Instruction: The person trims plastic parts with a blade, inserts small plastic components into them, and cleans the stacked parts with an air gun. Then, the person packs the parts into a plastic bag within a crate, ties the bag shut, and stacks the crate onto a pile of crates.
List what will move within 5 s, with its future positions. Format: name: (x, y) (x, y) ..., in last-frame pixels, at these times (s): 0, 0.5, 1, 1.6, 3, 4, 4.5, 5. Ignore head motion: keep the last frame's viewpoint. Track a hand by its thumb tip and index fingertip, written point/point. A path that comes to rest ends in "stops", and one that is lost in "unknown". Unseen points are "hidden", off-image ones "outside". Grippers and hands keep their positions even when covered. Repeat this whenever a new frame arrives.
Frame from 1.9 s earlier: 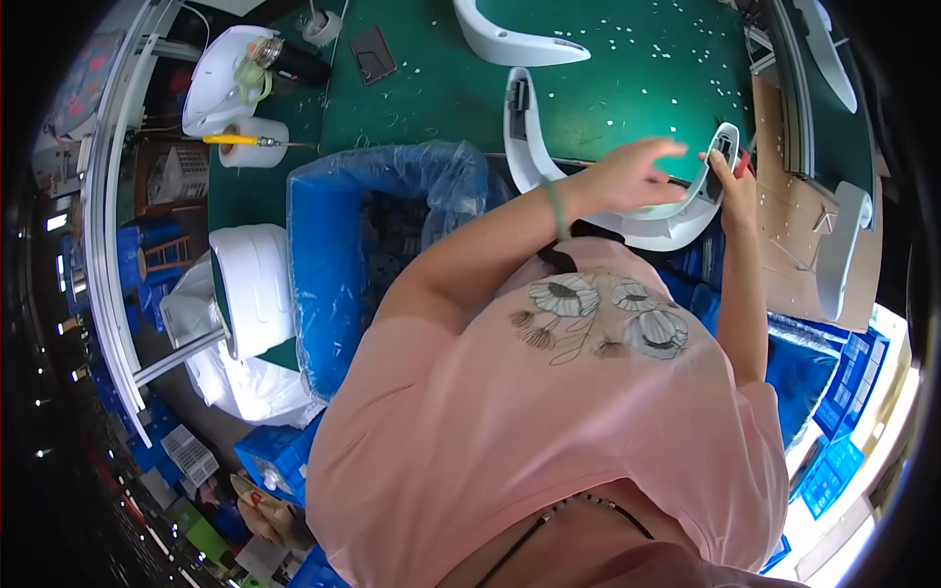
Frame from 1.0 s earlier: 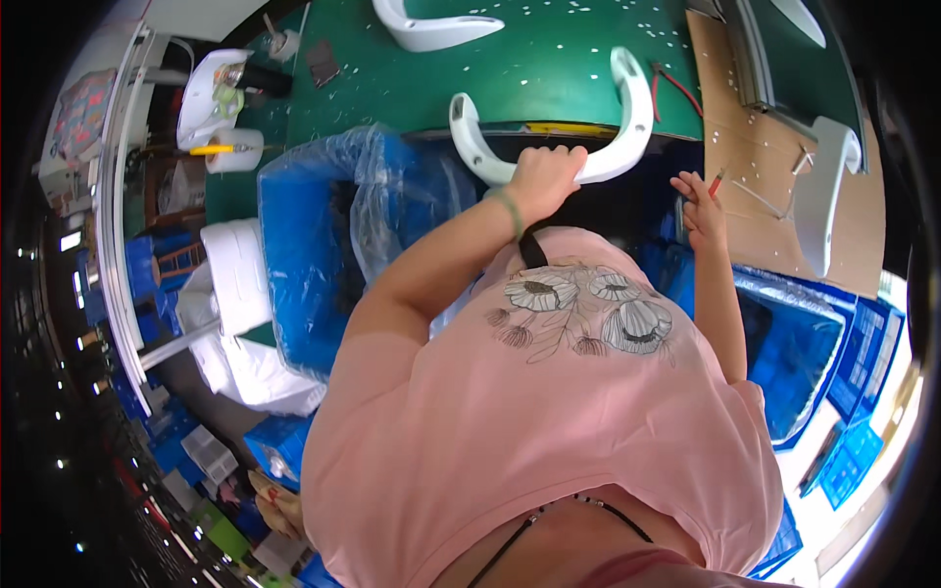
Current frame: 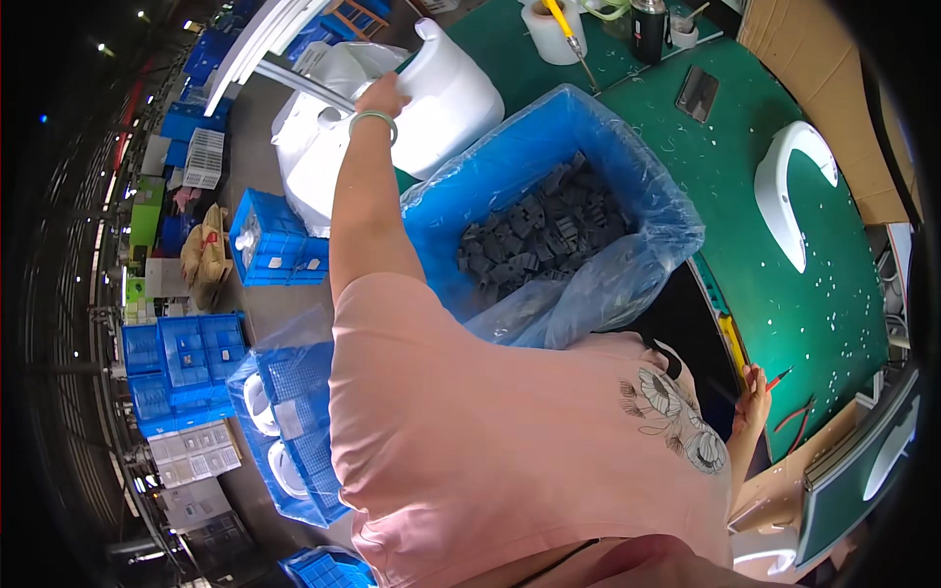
white U-shaped plastic part: (772, 184) (772, 184) (853, 263) (782, 352) (796, 397) (798, 347) (778, 360) (694, 243)
red-handled trimming blade: (775, 382) (756, 397) (792, 424) (792, 378) (847, 406) (831, 393) (854, 450) (827, 454)
left hand: (407, 96)/(394, 80) (744, 176)/(773, 153) (855, 262)/(848, 253) (808, 301)/(820, 302) (810, 372)/(827, 352) (842, 292)/(835, 305) (829, 279)/(826, 298) (849, 281)/(835, 348)
right hand: (763, 367)/(753, 364) (749, 383)/(741, 379) (802, 424)/(792, 411) (789, 382)/(797, 381) (844, 416)/(840, 413) (832, 401)/(831, 392) (850, 451)/(849, 449) (836, 431)/(833, 402)

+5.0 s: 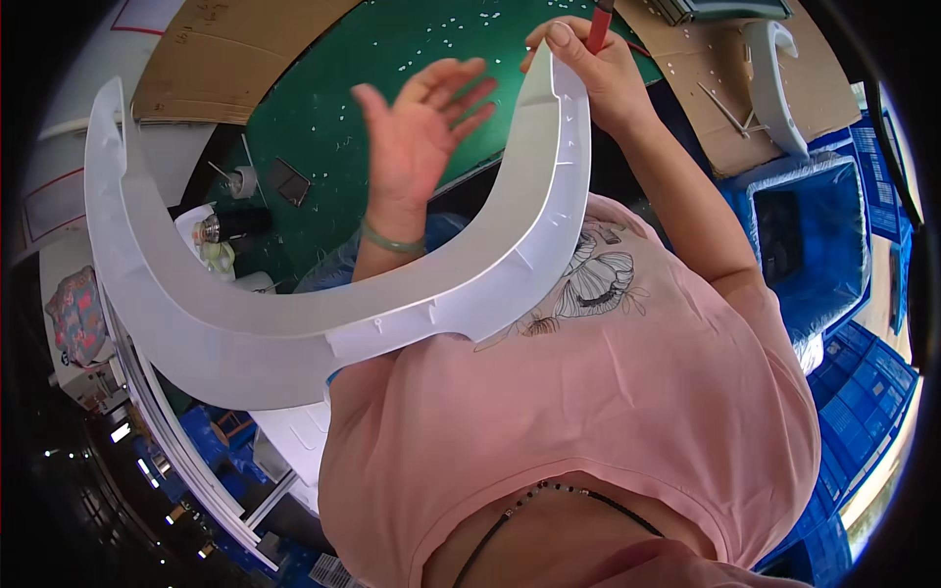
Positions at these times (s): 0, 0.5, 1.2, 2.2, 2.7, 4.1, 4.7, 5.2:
white U-shaped plastic part: (324, 326) (346, 328) (321, 369) (327, 386) (319, 392) (324, 418) (366, 425) (551, 102)
red-handled trimming blade: (600, 26) (582, 128) (558, 63) (541, 70) (535, 57) (579, 141) (667, 117) (648, 151)
left hand: (348, 84)/(456, 55) (482, 105)/(500, 74) (479, 132)/(490, 98) (490, 152)/(496, 107) (480, 159)/(489, 112) (517, 207)/(523, 158) (635, 209)/(622, 166) (565, 154)/(521, 109)
right hand: (554, 28)/(528, 36) (589, 132)/(580, 110) (567, 69)/(556, 67) (554, 77)/(548, 63) (548, 66)/(538, 55) (593, 157)/(594, 136) (667, 133)/(631, 121) (638, 152)/(624, 159)

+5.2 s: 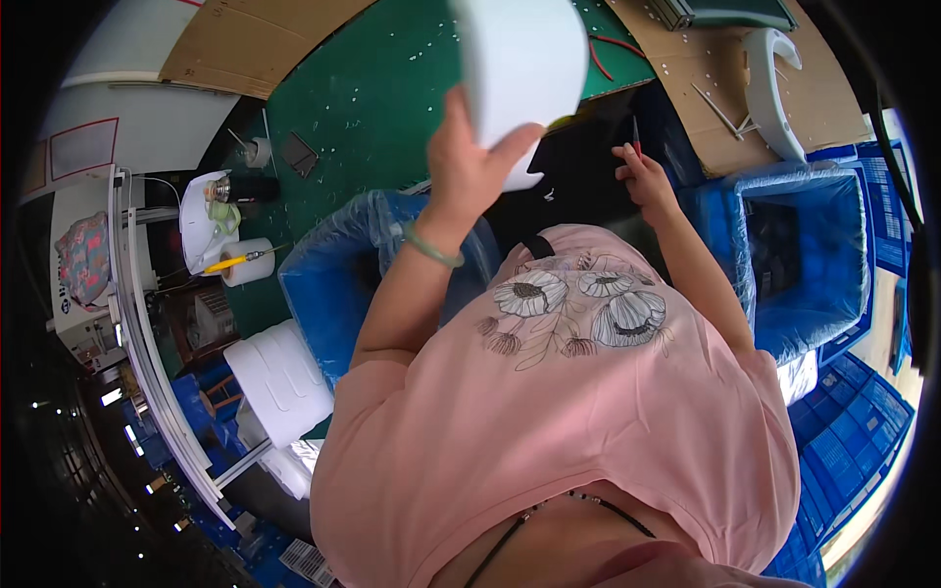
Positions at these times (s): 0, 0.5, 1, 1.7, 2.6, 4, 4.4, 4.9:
white U-shaped plastic part: (518, 73) (548, 97) (428, 101) (460, 115) (460, 115) (516, 154) (525, 159) (521, 160)
red-handled trimming blade: (637, 144) (740, 226) (767, 285) (820, 258) (520, 168) hidden hidden hidden
small gray plastic insert: hidden hidden hidden (797, 231) (507, 144) (535, 49) stops
small gray plastic insert: hidden hidden hidden hidden hidden (442, 108) (370, 127) (391, 111)
left hand: (531, 121)/(495, 83) (532, 119)/(517, 92) (387, 127)/(410, 124) (656, 215)/(655, 172) (362, 271)/(370, 269) (452, 118)/(443, 125) (376, 124)/(374, 126) (401, 108)/(385, 126)
right hand: (626, 143)/(613, 151) (728, 216)/(717, 214) (761, 279)/(762, 281) (805, 238)/(806, 233) (491, 133)/(496, 133) (522, 51)/(551, 33) (525, 53)/(542, 38) unknown

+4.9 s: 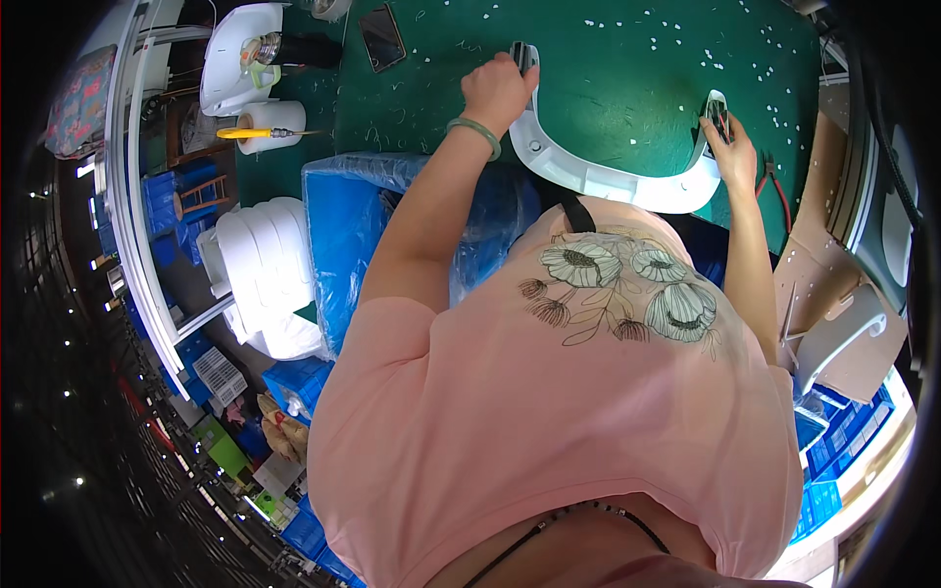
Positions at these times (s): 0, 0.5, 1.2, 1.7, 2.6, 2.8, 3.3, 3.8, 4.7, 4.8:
white U-shaped plastic part: (610, 182) (608, 184) (603, 184) (616, 227) (644, 202) (662, 216) (264, 227) (245, 266) hidden hidden
white U-shaped plastic part: (832, 326) (832, 326) (832, 326) (832, 326) (832, 326) (832, 326) (832, 326) (832, 326) (873, 324) (864, 256)
red-handled trimming blade: hidden hidden (778, 147) (751, 228) (743, 357) (755, 321) (733, 246) (786, 290) (858, 374) (850, 340)
small gray plastic insert: (716, 118) (715, 117) (741, 144) (717, 206) hidden hidden hidden hidden hidden hidden
small gray plastic insert: (522, 62) (519, 79) (517, 70) (488, 111) (561, 127) hidden hidden hidden hidden hidden
left hand: (536, 69)/(504, 71) (533, 70)/(526, 70) (643, 91)/(626, 18) (721, 233)/(739, 174) (640, 263)/(660, 244) (642, 264)/(656, 240) (270, 273)/(242, 264) (241, 280)/(217, 284) (827, 281)/(828, 232) (838, 254)/(825, 197)

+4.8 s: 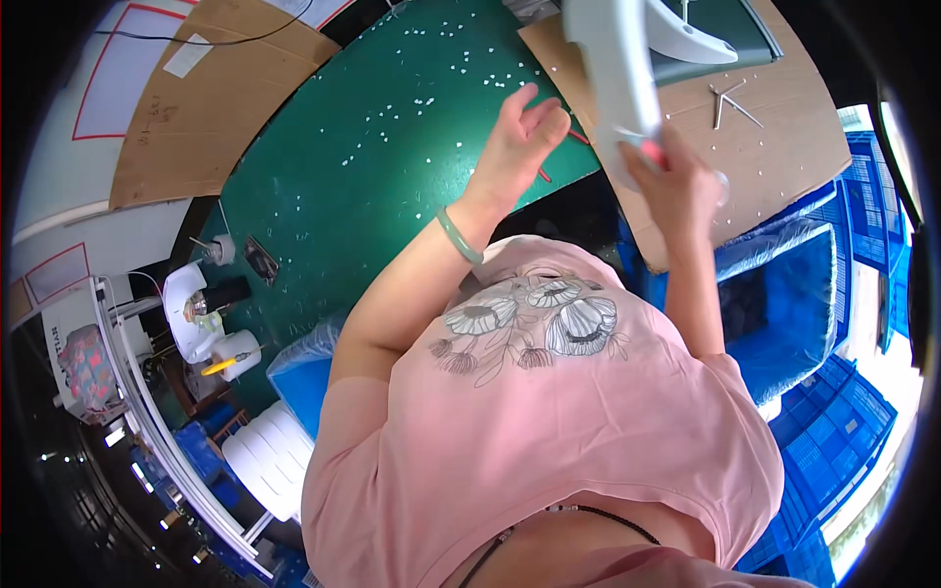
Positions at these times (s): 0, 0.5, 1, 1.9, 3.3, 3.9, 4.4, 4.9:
white U-shaped plastic part: (617, 73) (365, 227) (354, 216) (368, 249) (403, 249) (404, 246) (407, 255) (347, 224)
red-handled trimming blade: (650, 148) (529, 118) (487, 121) stops
red-handled cutting pliers: (559, 150) (559, 150) (542, 127) (382, 264) (351, 292) (245, 321) (230, 354) (487, 139)
left hand: (561, 115)/(538, 92) (348, 216)/(359, 210) (328, 201)/(326, 200) (245, 212)/(260, 183) (275, 207)/(291, 193) (304, 196)/(325, 180) (304, 196)/(326, 179) (324, 205)/(310, 215)
right hand: (625, 149)/(650, 129) (533, 118)/(539, 113) (554, 127)/(569, 121) (445, 239)/(443, 221) (448, 227)/(462, 217) (382, 184)/(387, 161) (381, 185)/(385, 166) (520, 107)/(558, 99)

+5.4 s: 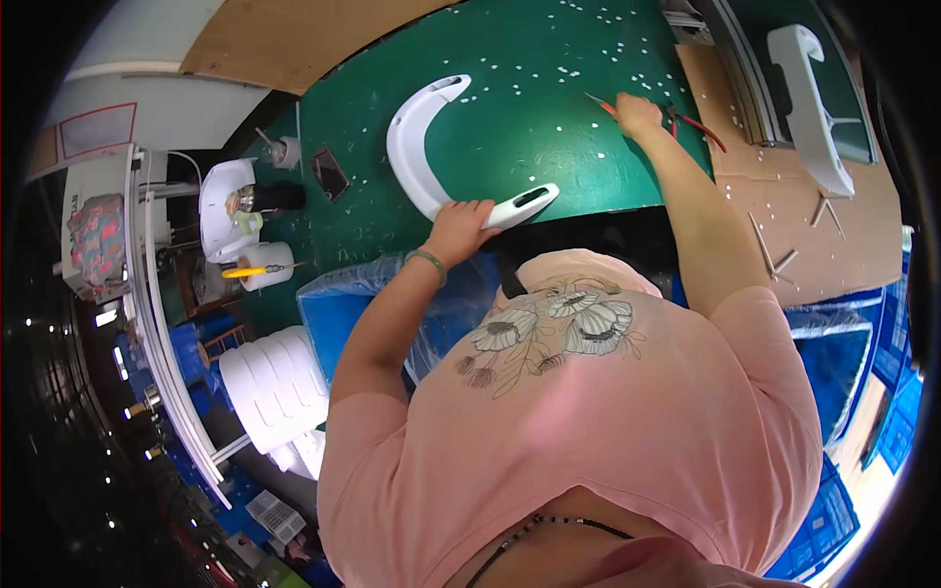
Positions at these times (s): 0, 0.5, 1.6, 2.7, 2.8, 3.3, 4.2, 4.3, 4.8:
white U-shaped plastic part: (416, 179) (468, 182) (498, 204) (481, 177) (485, 184) (465, 192) (347, 364) (344, 361) (342, 350)
red-handled trimming blade: (607, 107) (549, 129) (522, 192) (501, 175) (485, 179) (679, 115) (587, 244) (590, 237) (630, 83)
left hand: (497, 229)/(492, 196) (408, 133)/(451, 125) (450, 169)/(494, 156) (421, 125)/(475, 103) (414, 124)/(478, 108) (377, 160)/(434, 123) (493, 187)/(536, 149) (497, 191)/(537, 151) (503, 203)/(559, 169)
right hand: (615, 113)/(624, 101) (577, 128)/(560, 118) (562, 168)/(566, 147) (550, 134)/(557, 128) (540, 152)/(550, 141) (700, 105)/(704, 105) (608, 240)/(606, 216) (610, 233)/(608, 209) (633, 79)/(617, 83)

